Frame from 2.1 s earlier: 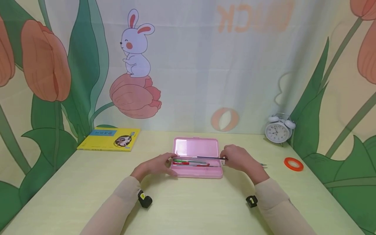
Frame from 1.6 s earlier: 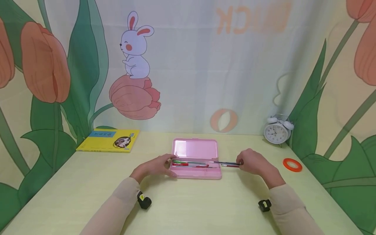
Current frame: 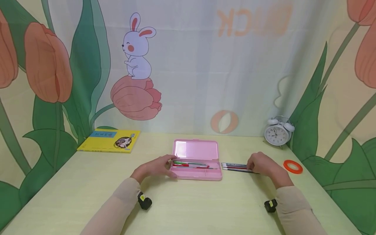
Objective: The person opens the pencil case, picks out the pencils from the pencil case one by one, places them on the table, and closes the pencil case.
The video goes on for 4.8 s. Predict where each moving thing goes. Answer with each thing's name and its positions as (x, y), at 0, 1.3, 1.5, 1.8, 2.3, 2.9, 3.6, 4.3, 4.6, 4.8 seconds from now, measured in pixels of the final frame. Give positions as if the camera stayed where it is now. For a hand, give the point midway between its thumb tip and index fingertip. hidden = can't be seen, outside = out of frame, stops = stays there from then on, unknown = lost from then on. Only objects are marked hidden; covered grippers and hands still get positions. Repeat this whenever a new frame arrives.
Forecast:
right hand: (246, 166) (241, 168) (241, 167) (235, 163) (212, 160) (206, 163) (202, 160) (198, 160) stops

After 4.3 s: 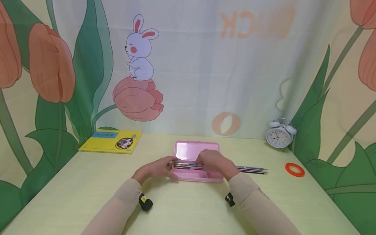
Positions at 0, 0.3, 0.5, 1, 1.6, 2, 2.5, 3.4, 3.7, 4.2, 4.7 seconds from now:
teal striped pencil: (196, 166) (196, 166) (196, 166) (202, 166) (233, 166) (238, 171) (245, 176) (245, 174) stops
right hand: (199, 162) (197, 162) (197, 162) (208, 162) (234, 166) (239, 170) (245, 172) stops

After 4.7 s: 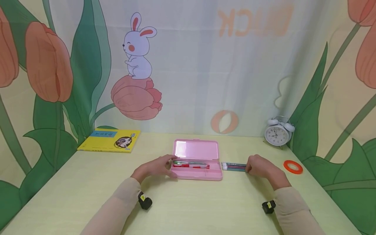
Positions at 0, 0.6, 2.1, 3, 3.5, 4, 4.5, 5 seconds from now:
right hand: (244, 168) (244, 168) (221, 162) (211, 163) (212, 165) (211, 165) (214, 158) (216, 156)

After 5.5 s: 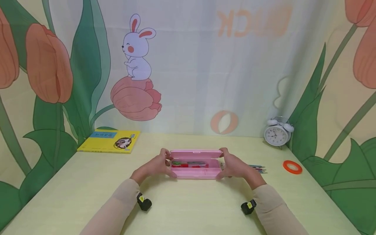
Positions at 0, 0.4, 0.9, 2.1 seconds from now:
right hand: (214, 160) (214, 165) (213, 168) (212, 168)

